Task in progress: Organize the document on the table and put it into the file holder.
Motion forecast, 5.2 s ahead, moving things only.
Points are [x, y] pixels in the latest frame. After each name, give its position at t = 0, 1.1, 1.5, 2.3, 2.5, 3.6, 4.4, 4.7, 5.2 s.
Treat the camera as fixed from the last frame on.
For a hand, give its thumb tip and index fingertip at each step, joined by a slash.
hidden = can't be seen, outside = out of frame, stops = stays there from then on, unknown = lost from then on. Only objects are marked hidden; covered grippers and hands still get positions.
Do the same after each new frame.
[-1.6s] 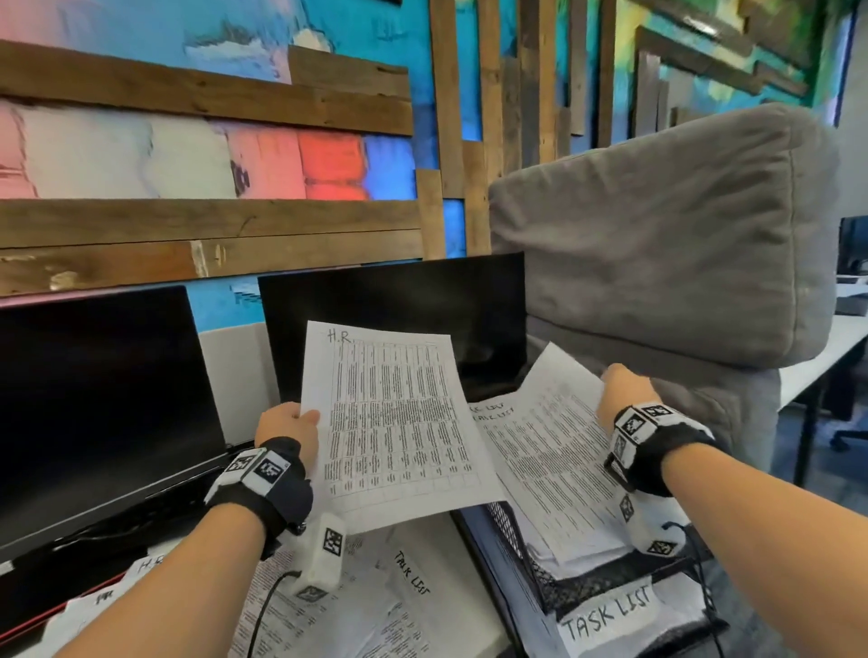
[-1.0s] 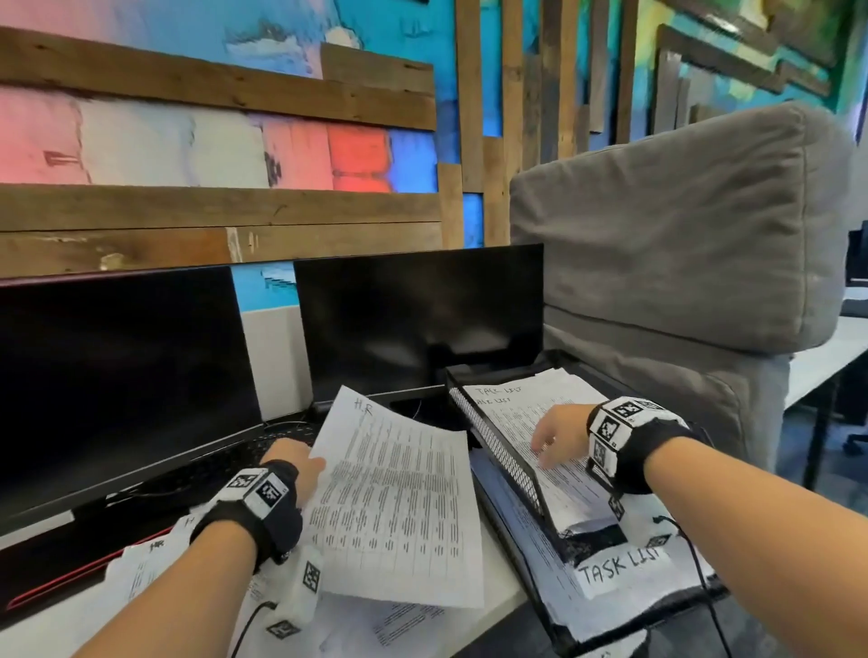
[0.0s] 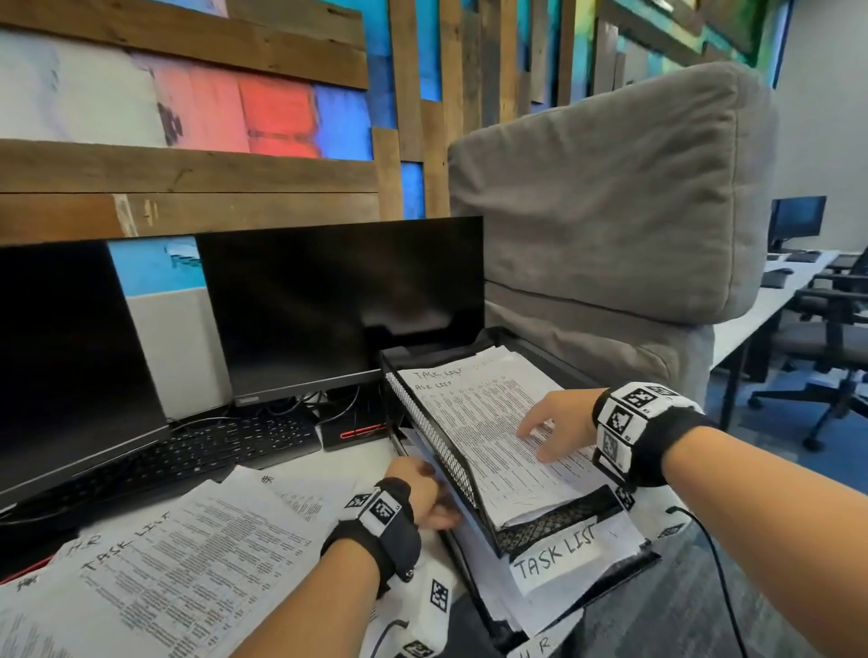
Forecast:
printed sheet marked H.R: [495, 570] [421, 508] [395, 487] stops
sheet with large TASK LIST heading: [190, 570] [190, 570] [190, 570] [151, 561] [190, 567] [205, 592] [215, 592] [193, 554] [92, 462]
sheet with small bold HR heading: [34, 624] [34, 624] [34, 624] [34, 624] outside outside [41, 633] [12, 552] outside
left hand: [434, 497]/[444, 488] [98, 561]/[99, 559] [74, 619]/[36, 627] [4, 608]/outside outside outside/[16, 656] [100, 619]/[62, 619] [63, 573]/[57, 561] outside
right hand: [539, 449]/[518, 428] [271, 451]/[272, 451] [250, 580]/[256, 539] [251, 507]/[255, 493] [270, 523]/[286, 502] [282, 536]/[291, 516] [285, 534]/[290, 514] [267, 512]/[270, 496] [218, 427]/[224, 414]

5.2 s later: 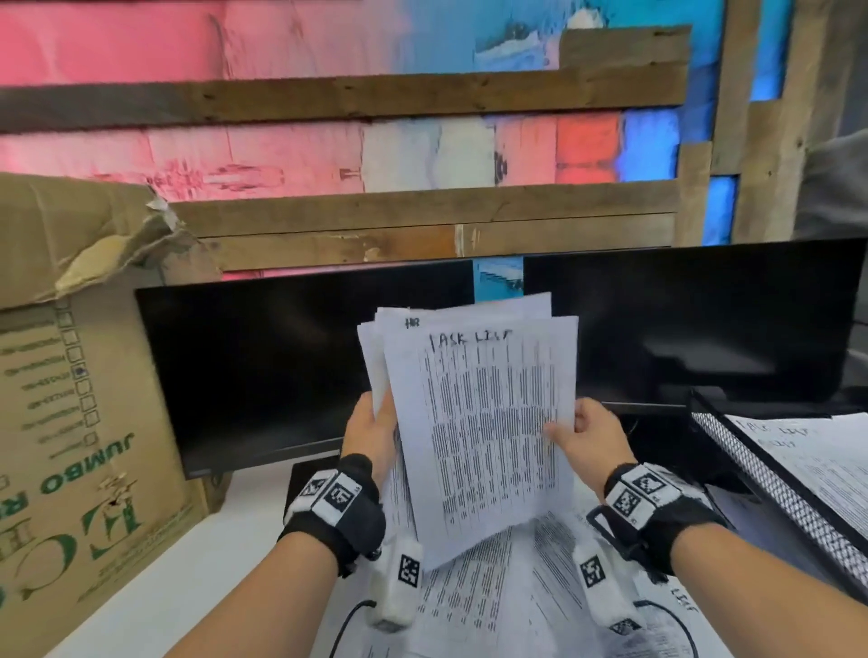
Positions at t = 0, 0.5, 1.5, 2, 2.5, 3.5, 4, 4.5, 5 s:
sheet with large TASK LIST heading: [486, 427] [491, 463] [517, 461] [651, 381] outside outside stops
sheet with small bold HR heading: [414, 320] [442, 363] [463, 357] [547, 357] [770, 390] [798, 361] [753, 394] [724, 402] [727, 422]
sheet with small Task List heading: hidden hidden hidden hidden hidden [705, 535] [575, 386] [518, 420] [538, 460]
left hand: [401, 383]/[405, 396] [424, 466]/[420, 445] [443, 445]/[453, 454] [524, 372]/[535, 381] [633, 369]/[636, 378] [608, 345]/[614, 351] [551, 352]/[557, 338] [468, 392]/[486, 379] [495, 414]/[499, 404]
right hand: [548, 424]/[552, 414] [546, 472]/[553, 446] [578, 465]/[580, 453] [734, 368]/[745, 366] outside [799, 369]/[770, 374] [845, 378]/[830, 382] [810, 387]/[796, 386] [812, 400]/[803, 408]

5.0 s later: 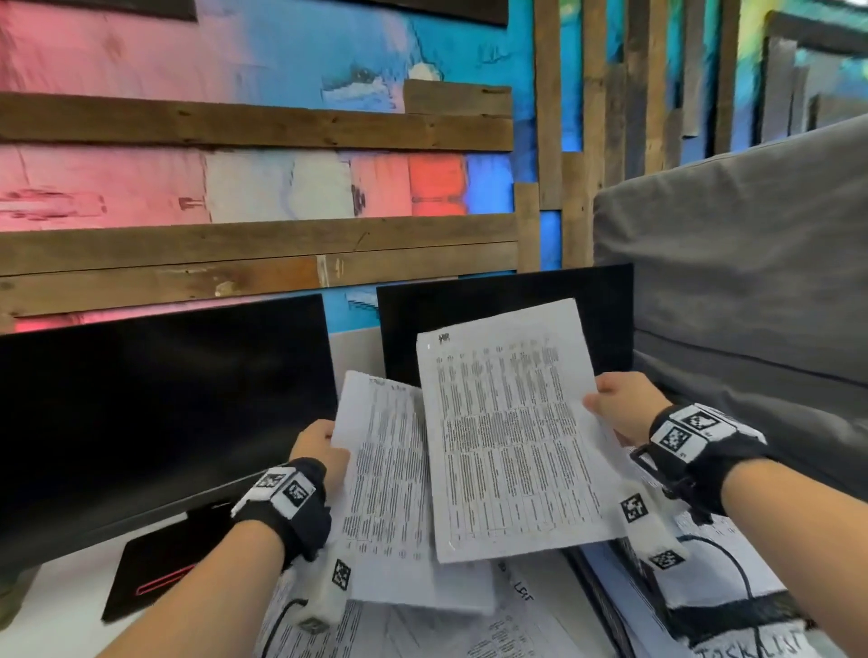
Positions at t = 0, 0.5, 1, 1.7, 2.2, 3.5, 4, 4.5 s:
sheet with small bold HR heading: [515, 431] [501, 408] [496, 405] [469, 430] [478, 525] [510, 592] [585, 580] [637, 627]
sheet with small Task List heading: [387, 488] [387, 415] [405, 416] [556, 387] [592, 404] [637, 405] [632, 426] [675, 425]
left hand: [341, 449]/[348, 439] [392, 405]/[394, 387] [415, 372]/[416, 367] [403, 444]/[409, 435] [401, 506]/[411, 507] [435, 530]/[434, 522] [524, 531]/[519, 531] [578, 494]/[572, 493]
right hand: [590, 400]/[586, 407] [576, 388]/[565, 392] [574, 375]/[571, 382] [571, 410]/[578, 406] [667, 391]/[655, 390] [710, 411]/[718, 404] [710, 439]/[698, 453] [774, 411]/[758, 411]

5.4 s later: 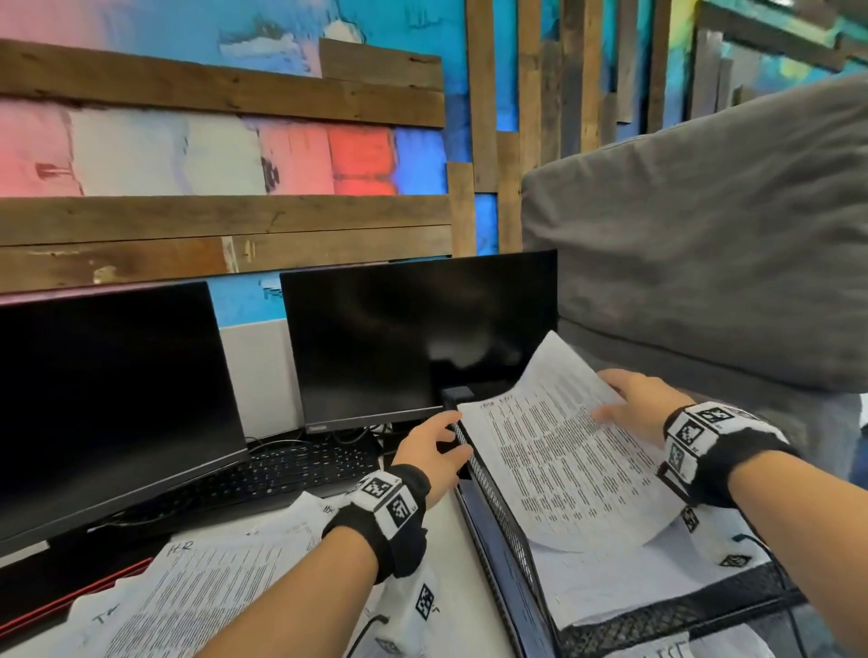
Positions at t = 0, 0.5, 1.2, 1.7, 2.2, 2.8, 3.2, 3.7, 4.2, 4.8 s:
sheet with small Task List heading: [563, 454] [473, 475] stops
printed sheet marked H.R: [203, 597] [203, 597] [203, 597] [203, 597] [203, 597] [99, 643] [155, 515] [287, 529] [292, 531] [295, 448]
Tasklist sheet with circled number: hidden hidden hidden [298, 610] [298, 610] [273, 552] [248, 397] [278, 406] [273, 411] [295, 328]
papers with red HR heading: hidden hidden hidden hidden hidden hidden hidden [177, 610] [201, 600] [157, 490]
left hand: [467, 444]/[459, 413] [457, 461]/[454, 444] [256, 504]/[269, 500] outside/[172, 651] outside/[116, 631] [50, 615]/[54, 617] [102, 520]/[110, 523] [170, 615]/[146, 619] [168, 587]/[167, 580] [106, 519]/[112, 515]
right hand: [592, 412]/[591, 384] [583, 491]/[583, 471] [370, 471]/[370, 472] [299, 616]/[312, 578] [294, 635]/[308, 565] [336, 520]/[335, 513] [303, 454]/[295, 460] [356, 509]/[352, 483] [361, 506]/[360, 484] [357, 461]/[359, 443]

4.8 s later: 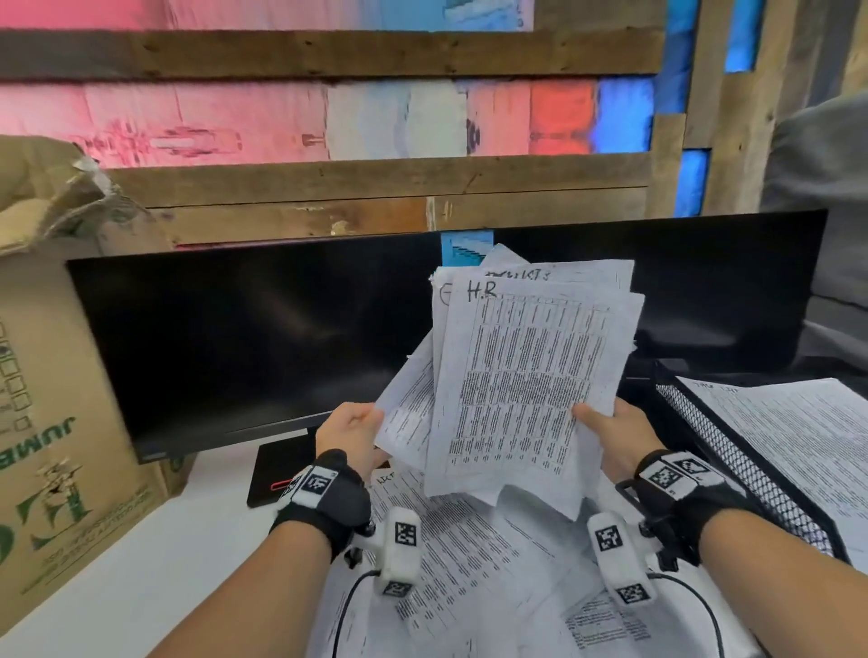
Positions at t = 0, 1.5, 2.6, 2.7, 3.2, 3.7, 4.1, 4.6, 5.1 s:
printed sheet marked H.R: [526, 387] [523, 434] [510, 427] [511, 429] [467, 408] [524, 400] [556, 424] [572, 484] [629, 544]
Tasklist sheet with circled number: [542, 274] [536, 327] [516, 327] [516, 327] [573, 409] [674, 319] [792, 327] [766, 341] [814, 337]
left hand: [378, 415]/[384, 413] [482, 403]/[465, 397] [458, 417]/[445, 402] [449, 414]/[441, 407] [399, 403]/[394, 404] [433, 388]/[434, 378] [465, 390]/[465, 382] [486, 414]/[491, 406] [533, 441]/[539, 434]
right hand: [578, 410]/[574, 395] [580, 436]/[579, 422] [566, 435]/[560, 419] [563, 435]/[560, 419] [586, 431]/[574, 422] [751, 352]/[735, 339] outside outside/[854, 369] outside

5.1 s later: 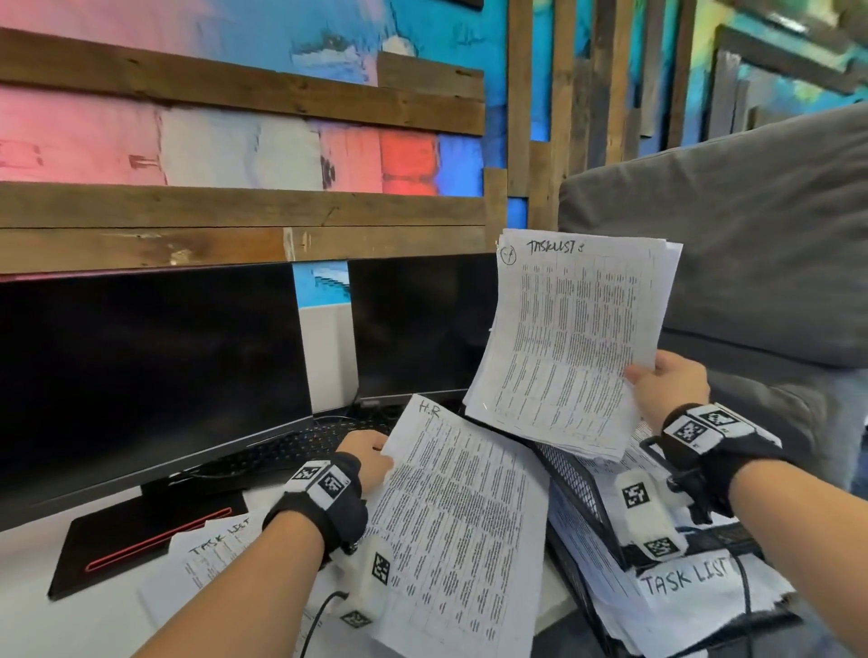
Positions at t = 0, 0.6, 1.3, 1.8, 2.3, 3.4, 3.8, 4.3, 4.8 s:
printed sheet marked H.R: [461, 529] [524, 547] [531, 535] [586, 552] [568, 524] stops
Tasklist sheet with circled number: [576, 342] [645, 345] [661, 362] [645, 365] [632, 337] [583, 296] [591, 364] [644, 396] [622, 451]
papers with red HR heading: hidden hidden hidden hidden hidden [480, 294] [472, 378] [494, 381] [443, 452]
left hand: [387, 456]/[395, 448] [448, 470]/[457, 475] [453, 468]/[451, 471] [532, 484]/[530, 476] [493, 428]/[498, 428] [497, 324]/[498, 322] [436, 354]/[432, 364] [435, 364]/[429, 374] [379, 413]/[376, 421]
right hand: [634, 371]/[629, 358] [710, 379]/[708, 363] [728, 393]/[723, 381] [713, 389]/[707, 376] [703, 350]/[695, 339] [669, 291]/[657, 290] [674, 344]/[662, 351] [725, 368]/[712, 377] [620, 429]/[615, 394]

